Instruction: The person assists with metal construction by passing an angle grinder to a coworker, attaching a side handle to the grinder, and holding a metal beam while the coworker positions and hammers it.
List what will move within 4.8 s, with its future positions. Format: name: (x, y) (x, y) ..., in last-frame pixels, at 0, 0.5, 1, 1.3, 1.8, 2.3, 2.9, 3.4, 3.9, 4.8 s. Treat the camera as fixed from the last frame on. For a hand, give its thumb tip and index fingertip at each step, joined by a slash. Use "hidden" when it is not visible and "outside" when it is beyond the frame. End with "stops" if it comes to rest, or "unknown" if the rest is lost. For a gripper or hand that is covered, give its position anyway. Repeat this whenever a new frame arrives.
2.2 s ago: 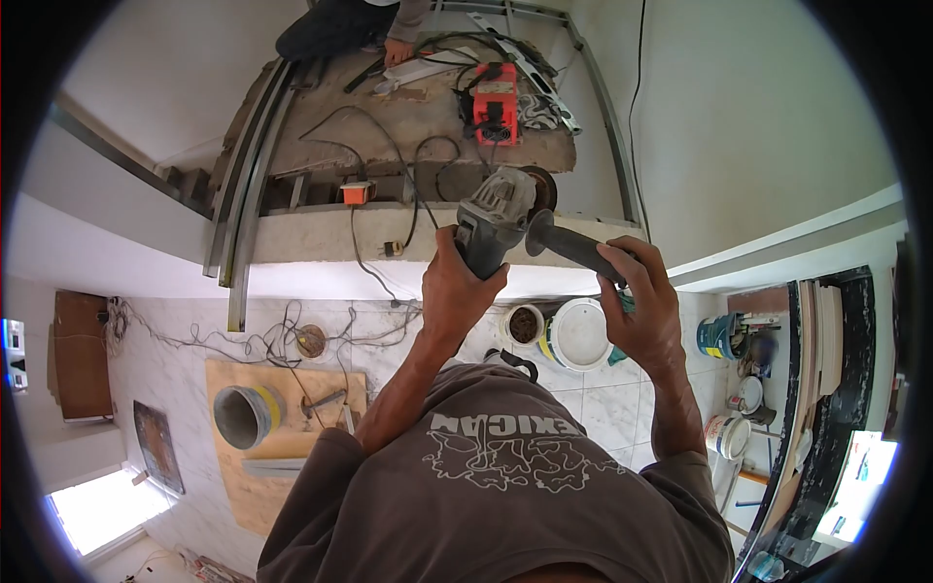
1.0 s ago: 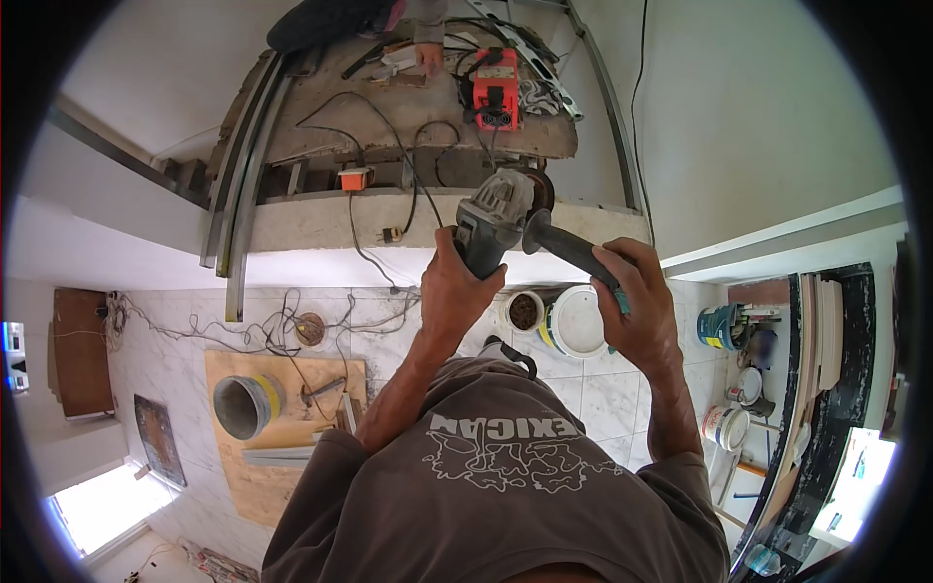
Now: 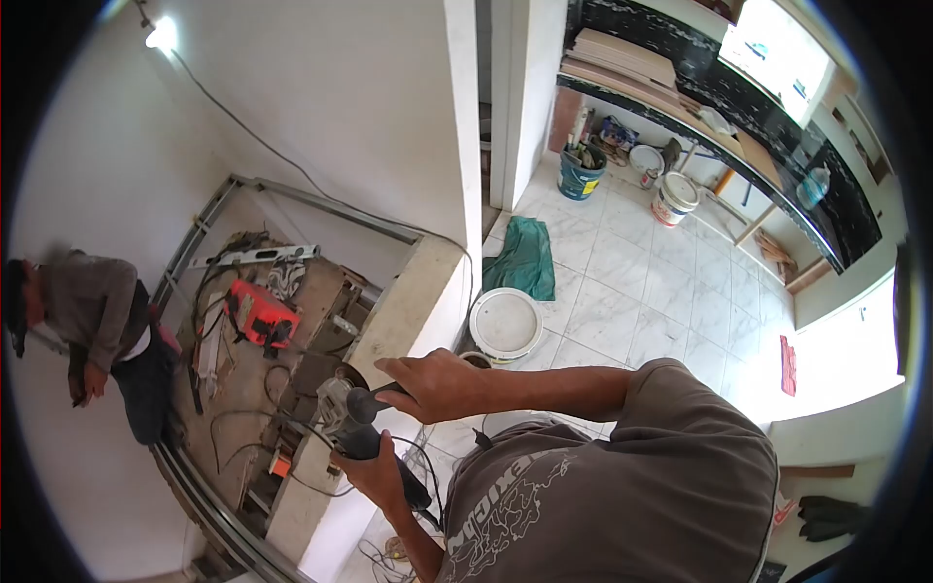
angle grinder with side handle: (359, 433) (382, 413) (389, 408) (390, 411) (389, 418) (387, 418) (384, 423) (385, 423) (387, 420) (367, 430)
left hand: (386, 433)/(342, 441) (408, 421)/(353, 420) (413, 417)/(363, 413) (413, 419)/(359, 415) (409, 428)/(364, 427) (412, 428)/(367, 429) (410, 432)/(367, 434) (410, 433)/(367, 432) (412, 433)/(370, 431) (403, 438)/(363, 442)
right hand: (391, 404)/(384, 364) (425, 396)/(417, 353) (431, 389)/(434, 350) (436, 392)/(431, 348) (437, 398)/(430, 356) (446, 401)/(439, 363) (438, 403)/(433, 362) (438, 398)/(438, 366) (443, 400)/(441, 364) (429, 401)/(415, 369)

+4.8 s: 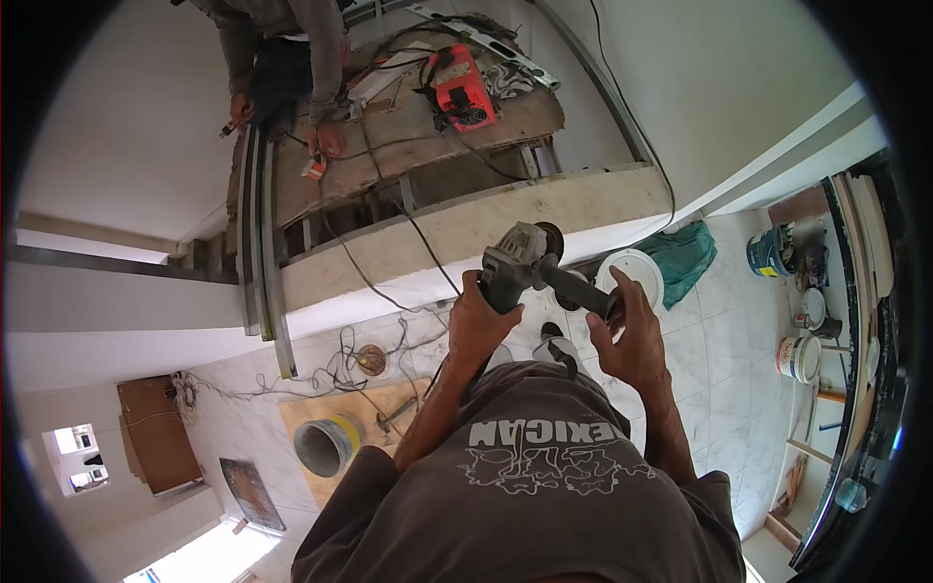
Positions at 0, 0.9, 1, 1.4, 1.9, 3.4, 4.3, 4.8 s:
angle grinder with side handle: (507, 275) (499, 267) (497, 266) (494, 271) (489, 273) (488, 279) (494, 282) (496, 286)
right hand: (597, 312)/(614, 275) (591, 315)/(612, 273) (589, 316)/(605, 276) (592, 312)/(606, 274) (585, 315)/(600, 277) (591, 311)/(585, 299) (593, 330)/(589, 309) (602, 314)/(574, 323)

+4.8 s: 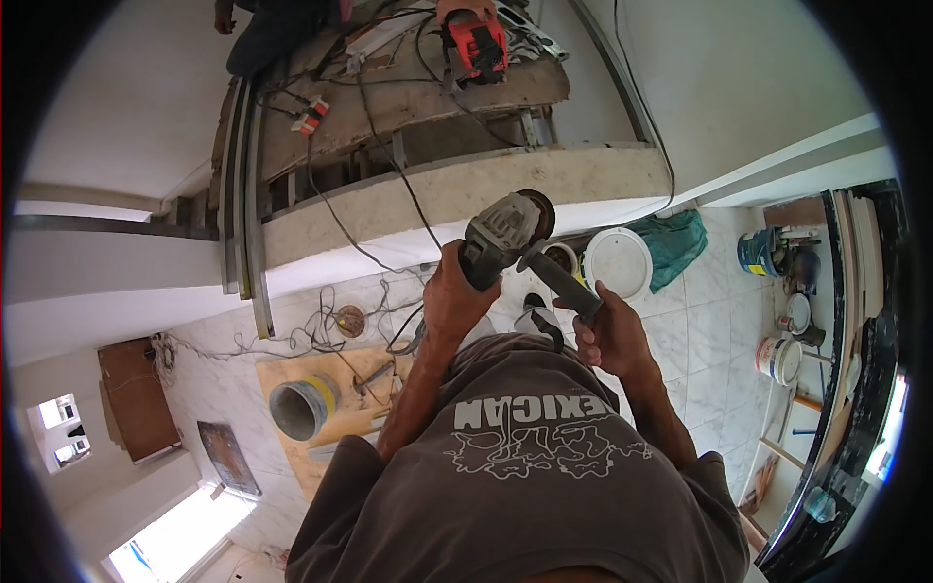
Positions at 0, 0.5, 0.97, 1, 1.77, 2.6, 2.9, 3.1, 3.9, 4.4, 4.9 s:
angle grinder with side handle: (488, 249) (492, 255) (492, 255) (492, 255) (490, 267) (480, 266) (479, 265) (476, 262) (476, 264) (482, 255) (476, 256)
left hand: (499, 279)/(464, 244) (499, 281)/(466, 246) (497, 285)/(465, 248) (497, 286)/(465, 248) (488, 293)/(468, 254) (479, 289)/(461, 256) (479, 289)/(459, 255) (479, 287)/(456, 250) (476, 286)/(459, 251) stops
right hand: (599, 289)/(568, 295) (580, 296)/(572, 294) (559, 305)/(577, 296) (560, 303)/(575, 301) (539, 328)/(557, 320) (533, 330)/(545, 336) (531, 330)/(544, 336) (531, 325)/(541, 332) (524, 318)/(534, 325) (523, 318)/(536, 327) (519, 328)/(535, 338)

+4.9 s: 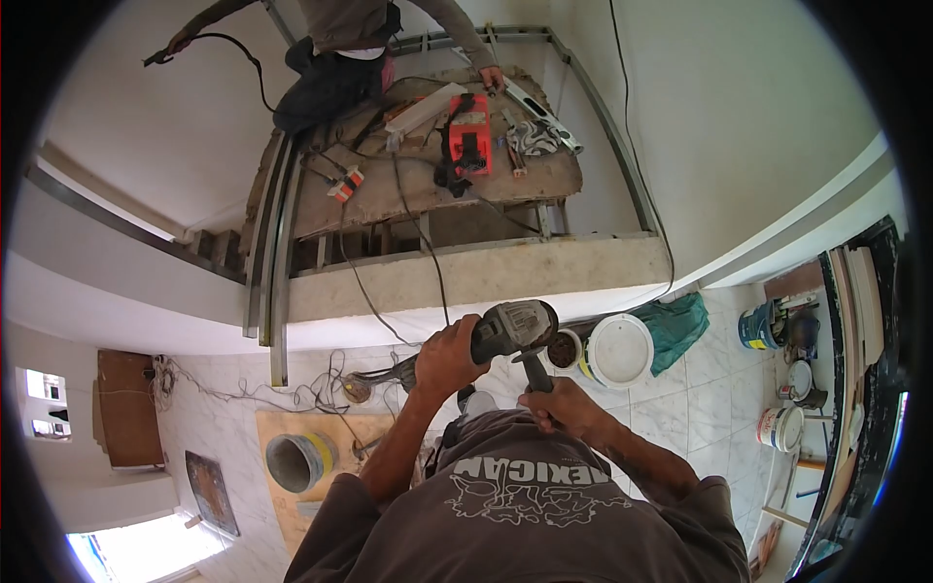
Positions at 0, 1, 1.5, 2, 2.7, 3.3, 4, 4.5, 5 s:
angle grinder with side handle: (491, 335) (435, 284) (403, 267) (430, 224) (428, 200) stops
left hand: (486, 358)/(476, 321) (445, 296)/(444, 280) (403, 283)/(427, 276) (368, 401)/(371, 404) (414, 457)/(418, 461) (412, 444)/(414, 451) (405, 384)/(404, 387) (499, 170)/(500, 157) (379, 248)/(395, 241)
right hand: (525, 400)/(539, 409) (462, 372)/(486, 339) (424, 332)/(450, 316) (436, 266)/(457, 262) (427, 241)/(451, 233) (428, 249)/(457, 239) (551, 246)/(561, 244) (574, 223)/(551, 233) (481, 158)/(452, 152)

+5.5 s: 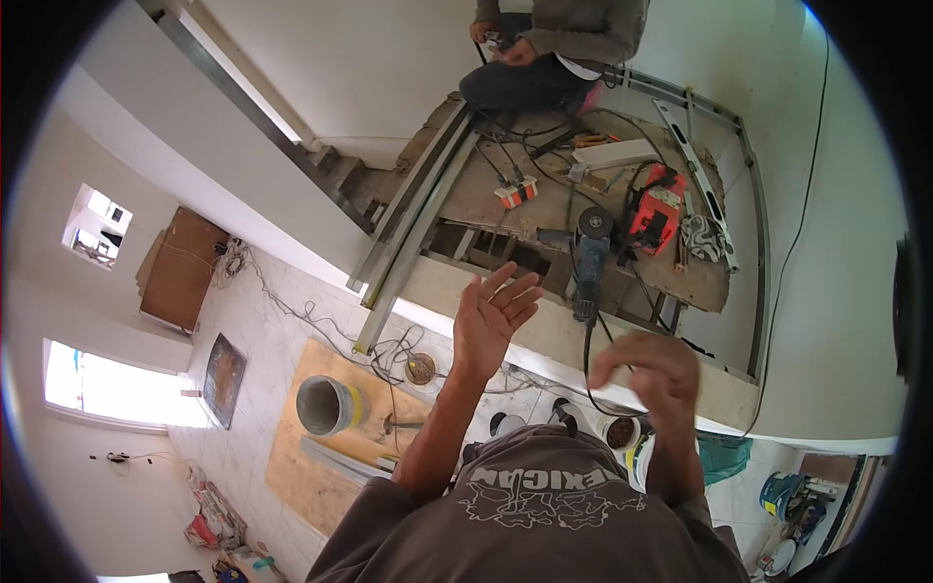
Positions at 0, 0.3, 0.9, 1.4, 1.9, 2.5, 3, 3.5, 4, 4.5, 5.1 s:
left hand: (478, 279)/(516, 270) (491, 344)/(513, 349) (458, 404)/(461, 411) (456, 413)/(460, 419) stops

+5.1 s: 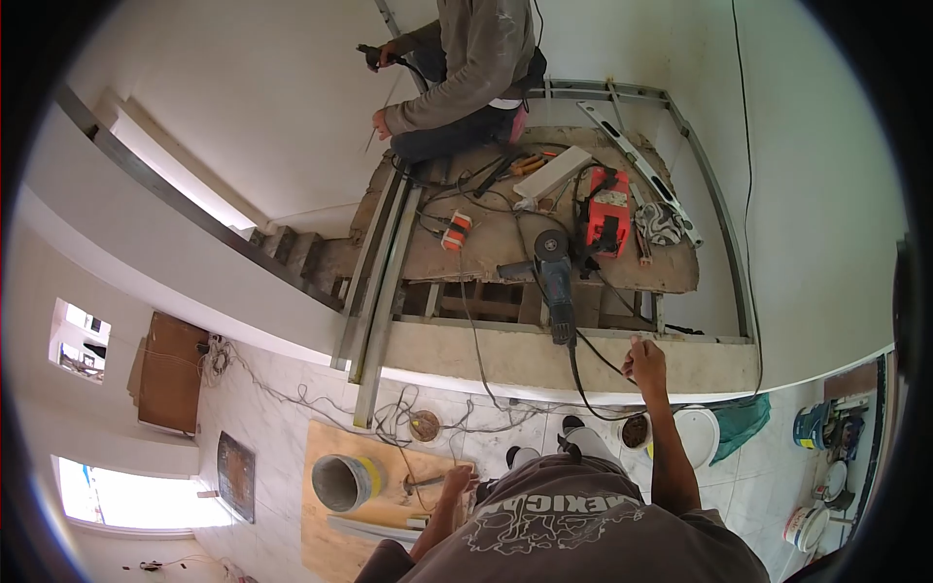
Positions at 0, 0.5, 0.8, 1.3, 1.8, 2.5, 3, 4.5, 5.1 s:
left hand: (469, 464)/(474, 467) (485, 406)/(467, 385) (493, 404)/(476, 377) stops
right hand: (635, 338)/(632, 356) (643, 391)/(655, 382) (631, 398)/(646, 386) (622, 402)/(643, 390) stops

